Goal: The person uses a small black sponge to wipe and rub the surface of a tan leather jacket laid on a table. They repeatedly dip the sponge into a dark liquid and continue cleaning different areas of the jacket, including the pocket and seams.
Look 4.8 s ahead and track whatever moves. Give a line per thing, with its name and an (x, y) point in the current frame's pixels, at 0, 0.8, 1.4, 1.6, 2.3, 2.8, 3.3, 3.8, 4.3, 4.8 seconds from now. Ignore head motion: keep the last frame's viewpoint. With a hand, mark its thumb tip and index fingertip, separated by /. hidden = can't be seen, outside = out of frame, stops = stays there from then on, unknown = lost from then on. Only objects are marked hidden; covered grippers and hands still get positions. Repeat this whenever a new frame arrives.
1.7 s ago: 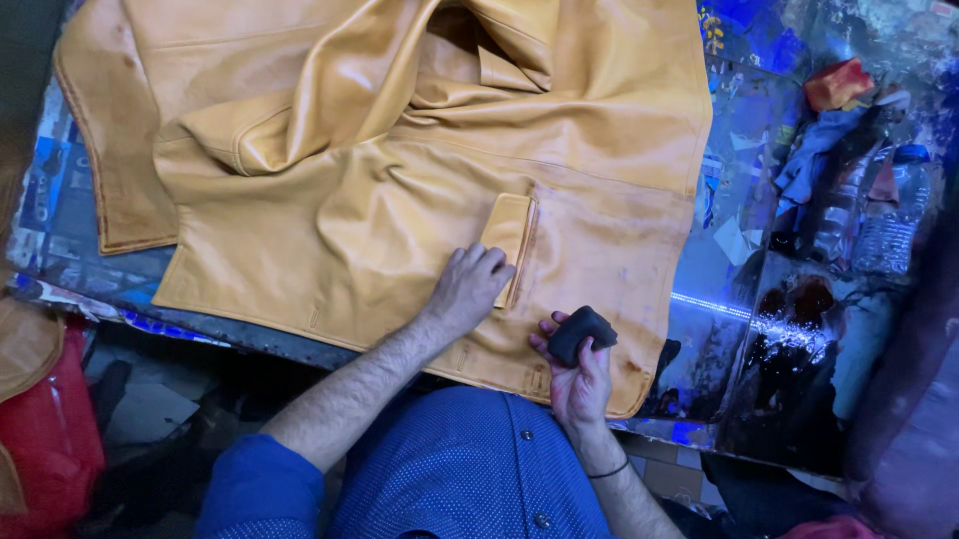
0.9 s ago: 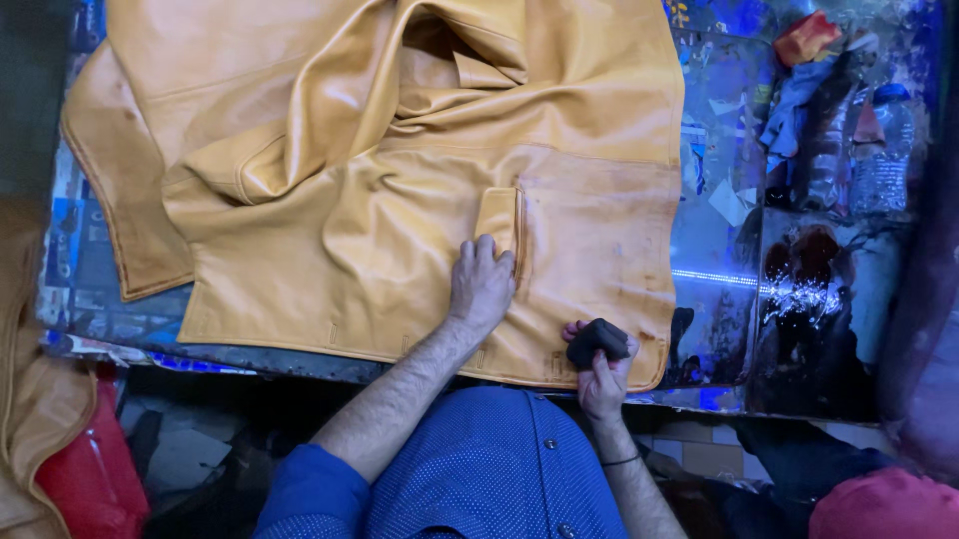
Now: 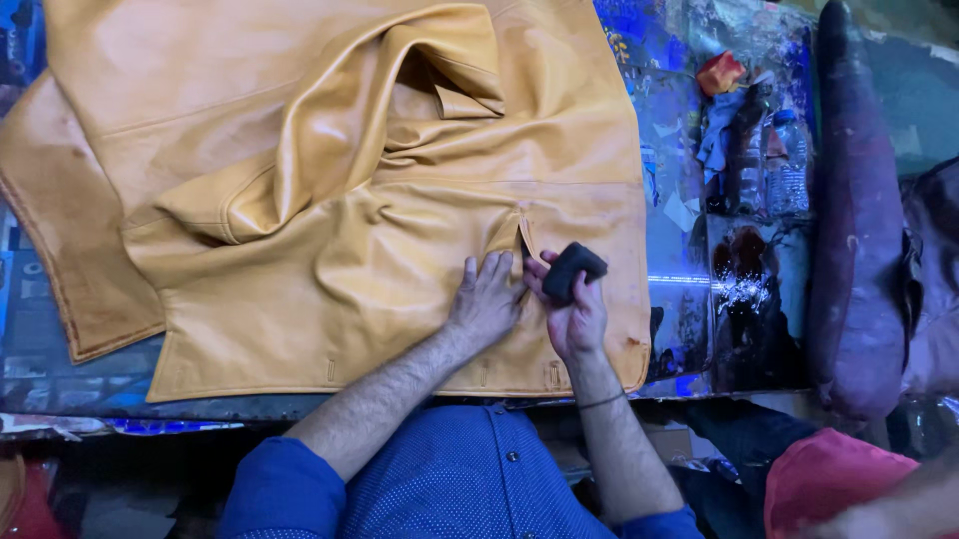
small black sponge: (571, 271) (575, 229) (521, 240) (516, 212) (515, 272) (513, 297) (553, 266) (547, 262) (491, 257) (497, 217)
tan leather jacket: (382, 177) (382, 174) (384, 173) (380, 170) (379, 173) (375, 176) (378, 174) (378, 168) (382, 161) (391, 156)
left hand: (518, 306)/(523, 282) (492, 232)/(494, 214) (499, 241)/(497, 216) (492, 243)/(496, 210) (489, 244)/(498, 211) (488, 240)/(495, 208) (493, 260)/(483, 198) (475, 272)/(459, 196) (477, 275)/(465, 200) (469, 279)/(465, 210)
right hand: (587, 274)/(576, 249) (580, 230)/(592, 217) (519, 250)/(535, 245) (514, 215)/(524, 217) (514, 274)/(522, 271) (510, 278)/(523, 276) (561, 268)/(559, 261) (545, 258)/(548, 252) (494, 252)/(501, 245) (503, 225)/(512, 208)

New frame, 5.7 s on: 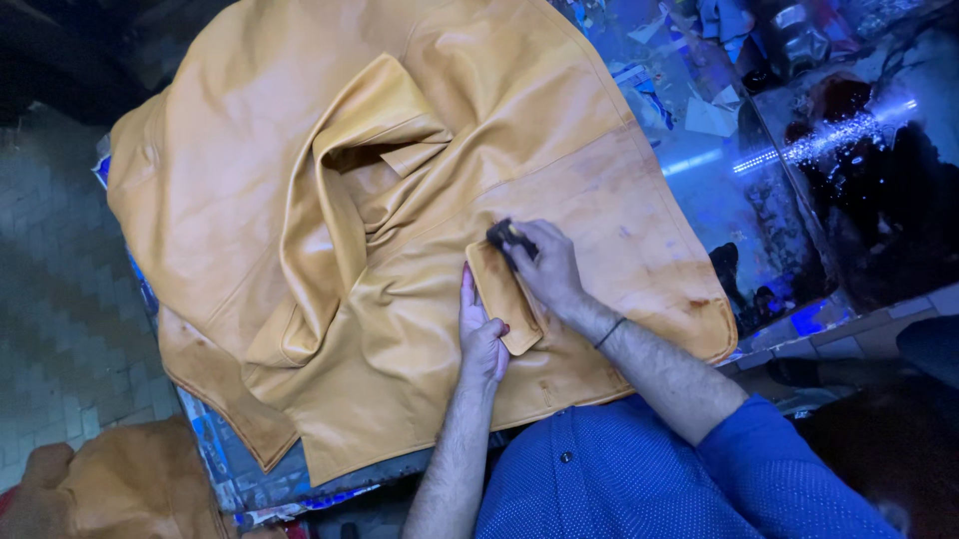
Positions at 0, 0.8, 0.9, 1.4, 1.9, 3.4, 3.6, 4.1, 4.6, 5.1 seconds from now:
small black sponge: (508, 238) (467, 249) (474, 234) (527, 279) (487, 288) (533, 342) (528, 315) (516, 321) (501, 281) (475, 223)
left hand: (507, 330)/(471, 259) (505, 328)/(473, 267) (505, 328)/(474, 266) (528, 355)/(492, 291) (525, 354)/(495, 292) (508, 321)/(513, 306) (487, 317)/(518, 305) (461, 311)/(509, 292) (505, 320)/(481, 252) (503, 297)/(479, 234)
right hand: (513, 248)/(511, 230) (478, 258)/(462, 248) (489, 241)/(477, 226) (534, 295)/(527, 278) (512, 292)/(492, 278) (549, 348)/(546, 330) (540, 325)/(527, 308) (539, 309)/(509, 306) (521, 275)/(495, 269) (479, 231)/(473, 211)

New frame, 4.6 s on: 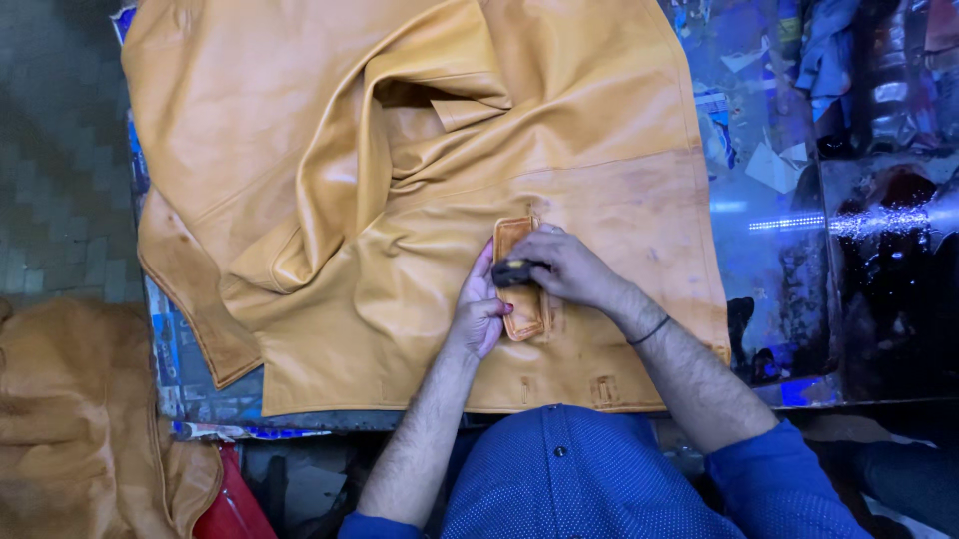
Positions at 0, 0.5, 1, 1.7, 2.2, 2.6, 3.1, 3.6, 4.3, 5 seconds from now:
small black sponge: (512, 273) (505, 207) (636, 240) (617, 284) (546, 281) (530, 292) (563, 287) (384, 130) (472, 142) (503, 227)
tan leather jacket: (408, 192) (408, 189) (407, 193) (407, 210) (371, 210) (375, 203) (363, 200) (345, 195) (318, 143) (335, 175)
left hand: (504, 312)/(499, 237) (509, 289)/(502, 219) (551, 327)/(538, 264) (403, 248)/(408, 223) (421, 290)/(413, 260) (411, 142)/(375, 104) (241, 236)/(238, 228) (378, 295)/(364, 261) (346, 276)/(342, 254) (378, 298)/(361, 246)
right hand: (534, 273)/(510, 259) (507, 216)/(507, 195) (632, 243)/(645, 219) (625, 287)/(628, 270) (550, 282)/(557, 270) (531, 288)/(542, 274) (567, 279)/(580, 267) (378, 116)/(379, 111) (472, 142)/(484, 120) (500, 219)/(514, 198)

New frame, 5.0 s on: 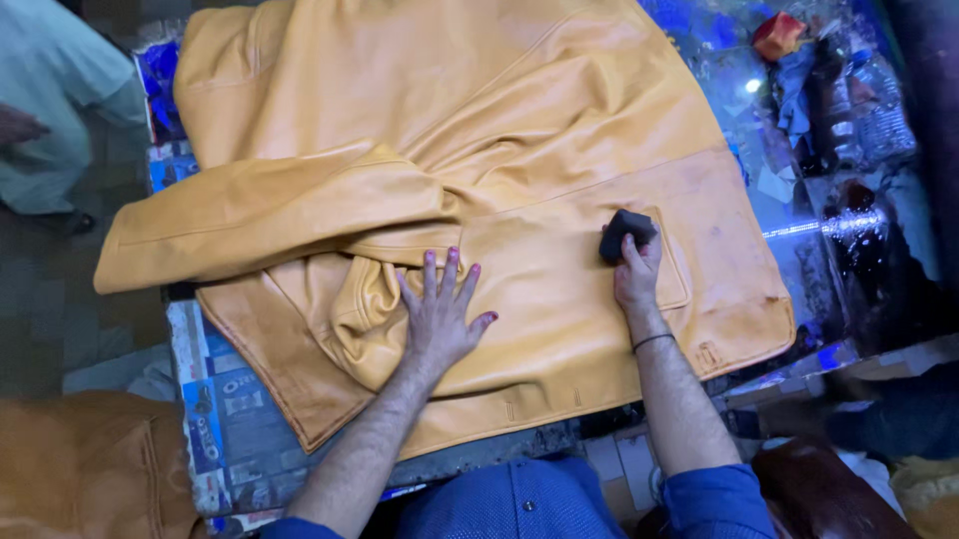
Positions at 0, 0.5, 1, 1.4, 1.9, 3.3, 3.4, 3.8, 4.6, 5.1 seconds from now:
small black sponge: (625, 235) (625, 224) (680, 224) (625, 265) (548, 230) (537, 224) (468, 255) (573, 226) (490, 236) (545, 248)
tan leather jacket: (450, 201) (460, 222) (464, 175) (479, 167) (491, 142) (463, 161) (465, 158) (474, 146) (450, 135) (452, 133)
left hand: (494, 318)/(476, 267) (536, 312)/(544, 290) (540, 241)/(531, 216) (571, 180)/(558, 174) (572, 173)/(558, 167) (479, 182)/(474, 175) (476, 180)/(472, 174) (478, 189)/(483, 177) (446, 282)/(449, 199) (442, 285)/(443, 205)
right hand: (623, 228)/(634, 209) (638, 219)/(636, 201) (684, 220)/(690, 208) (618, 267)/(630, 258) (550, 241)/(558, 219) (518, 244)/(527, 230) (503, 257)/(507, 233) (568, 234)/(577, 226) (490, 244)/(495, 227) (538, 253)/(546, 240)

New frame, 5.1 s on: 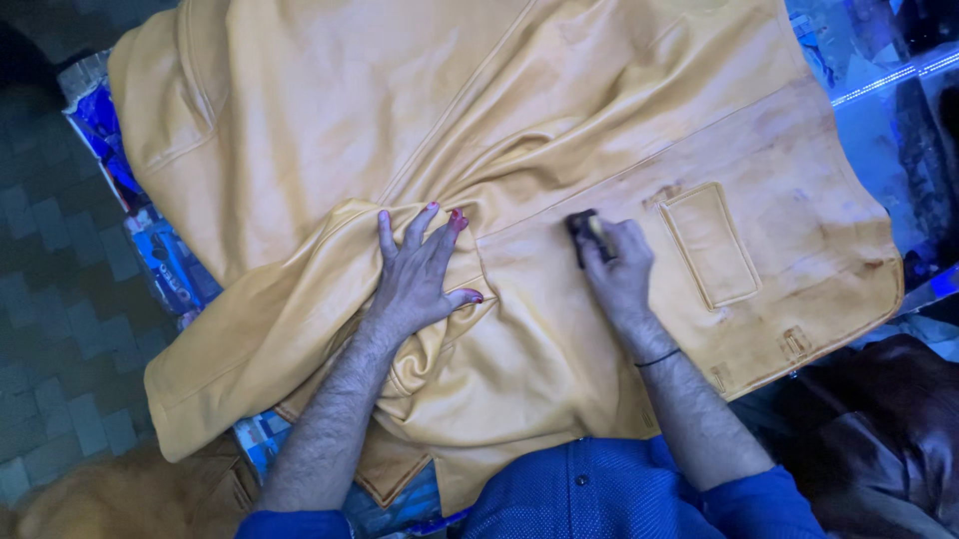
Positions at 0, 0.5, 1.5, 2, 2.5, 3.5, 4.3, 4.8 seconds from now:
small black sponge: (587, 234) (652, 168) (693, 87) (789, 103) (771, 304) (833, 298) (817, 283) (867, 299)
tan leather jacket: (454, 213) (465, 202) (473, 138) (482, 149) (576, 179) stops
left hand: (478, 303)/(459, 215) (476, 305)/(459, 215) (506, 267)/(445, 248) (578, 272)/(537, 259) (713, 317)/(688, 301) (815, 325)/(809, 321) (833, 302)/(812, 304) (834, 349)/(840, 330)
right hand: (580, 241)/(588, 224) (648, 184)/(663, 165) (688, 67)/(690, 43) (781, 73)/(790, 37) (819, 321)/(843, 292) (856, 319)/(872, 290) (835, 283)/(811, 263) (896, 291)/(873, 277)

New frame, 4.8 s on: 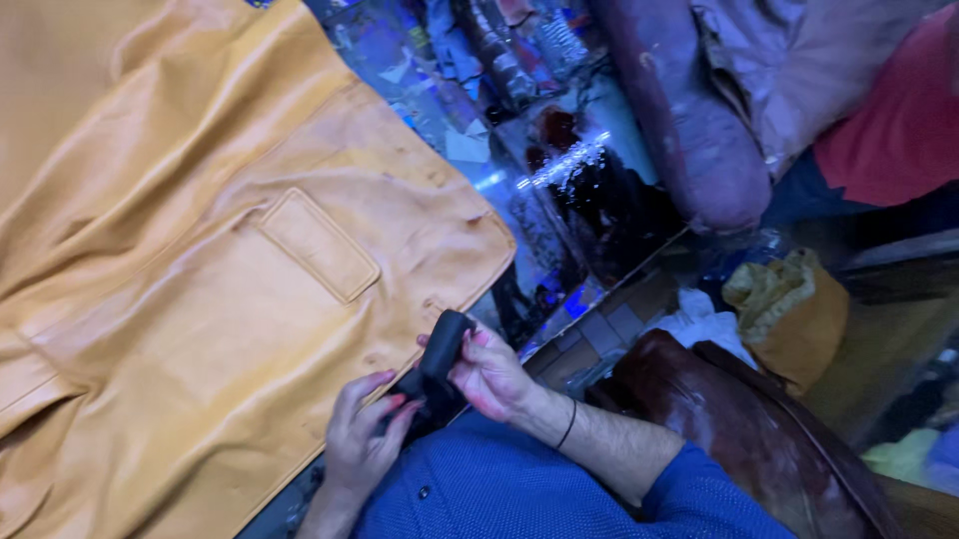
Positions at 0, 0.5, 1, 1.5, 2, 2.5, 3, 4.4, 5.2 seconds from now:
small black sponge: (439, 353) (631, 257) (623, 216) (624, 255) (652, 234) (612, 251) (625, 240) (281, 277) (207, 280)
tan leather jacket: (150, 247) (150, 247) (150, 247) (150, 247) (150, 247) (150, 247) (66, 365) outside outside
left hand: (413, 411)/(394, 397) (270, 449)/(250, 440) (287, 450)/(256, 437) (283, 446)/(258, 436) (284, 450)/(258, 435) (283, 450)/(260, 434) (280, 449)/(264, 447) (64, 448)/(58, 440) (243, 432)/(236, 392)
right hand: (471, 338)/(457, 328) (629, 259)/(640, 243) (631, 229)/(630, 213) (637, 249)/(636, 236) (651, 245)/(640, 233) (645, 248)/(627, 236) (632, 244)/(630, 236) (277, 270)/(277, 254) (198, 260)/(202, 227)

